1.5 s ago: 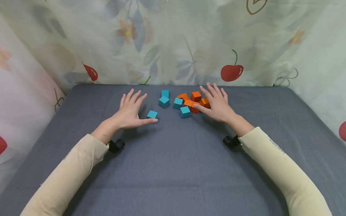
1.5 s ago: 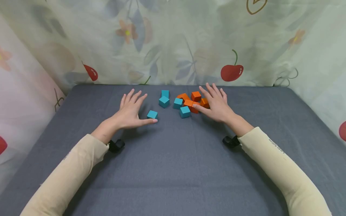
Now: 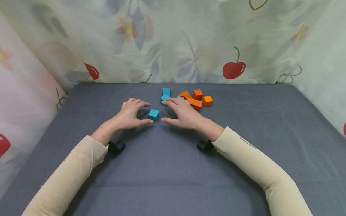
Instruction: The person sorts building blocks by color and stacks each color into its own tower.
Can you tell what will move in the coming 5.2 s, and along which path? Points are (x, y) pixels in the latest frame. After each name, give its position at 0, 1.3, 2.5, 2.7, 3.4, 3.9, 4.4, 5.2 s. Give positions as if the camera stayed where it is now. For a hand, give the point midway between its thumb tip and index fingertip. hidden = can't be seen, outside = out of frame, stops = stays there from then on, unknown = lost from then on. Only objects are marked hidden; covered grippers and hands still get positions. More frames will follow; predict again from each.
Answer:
teal cube block: (154, 115) (154, 117) (142, 124) (140, 126) (139, 129) stops
left hand: (153, 113) (152, 116) (141, 124) (139, 125) (137, 129) (140, 128) (141, 129) (141, 130)
right hand: (163, 111) (158, 116) (147, 124) (145, 126) (144, 128) (147, 127) (154, 117) (160, 103)

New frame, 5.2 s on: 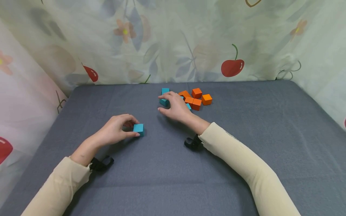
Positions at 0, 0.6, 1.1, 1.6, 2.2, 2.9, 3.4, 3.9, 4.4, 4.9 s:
teal cube block: (164, 101) (163, 101) (163, 103) (162, 103) (159, 108) (154, 118) (151, 126) (149, 129) stops
right hand: (159, 103) (162, 101) (163, 101) (162, 103) (159, 108) (154, 118) (152, 125) (150, 127) (149, 128) (151, 126)

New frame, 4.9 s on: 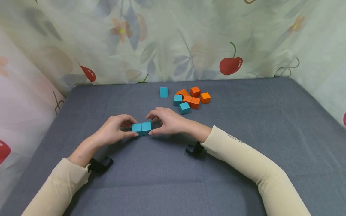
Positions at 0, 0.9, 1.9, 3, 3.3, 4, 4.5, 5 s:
teal cube block: (178, 100) hidden (177, 100) (166, 102) (157, 108) (142, 120) (138, 123) (135, 124)
right hand: (150, 126) (167, 107) (175, 101) (166, 101) (157, 107) (143, 119) (139, 122) (136, 123)

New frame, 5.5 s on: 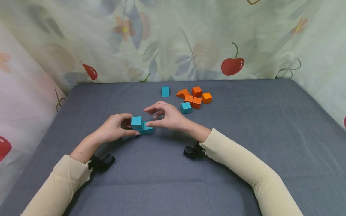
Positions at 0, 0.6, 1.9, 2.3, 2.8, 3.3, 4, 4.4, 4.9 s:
teal cube block: (186, 107) (186, 107) (185, 109) (183, 112) (179, 115) (166, 115) (151, 121) (147, 122) (147, 122)
right hand: (148, 118) (171, 107) (185, 108) (183, 111) (179, 113) (166, 113) (152, 119) (148, 121) (147, 121)

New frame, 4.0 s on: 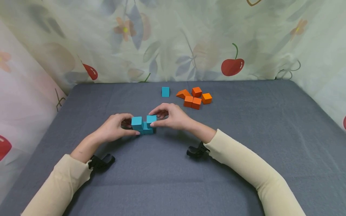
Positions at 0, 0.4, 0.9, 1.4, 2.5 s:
right hand: (152, 120) (148, 121) (148, 121) (153, 114) (163, 87)

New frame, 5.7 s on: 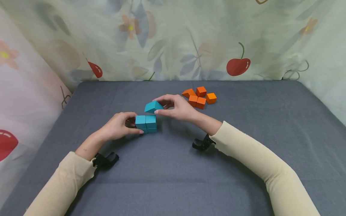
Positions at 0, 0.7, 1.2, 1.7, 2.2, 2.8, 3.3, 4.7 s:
teal triangular block: (154, 107) (145, 117) (144, 117) (145, 117) (149, 117) stops
left hand: (143, 128) (144, 127) (144, 127) (145, 127) (148, 118) (163, 111) (178, 106) (190, 101)
right hand: (156, 107) (148, 115) (146, 116) (148, 117) (157, 117) (176, 113) (191, 110) (196, 99)

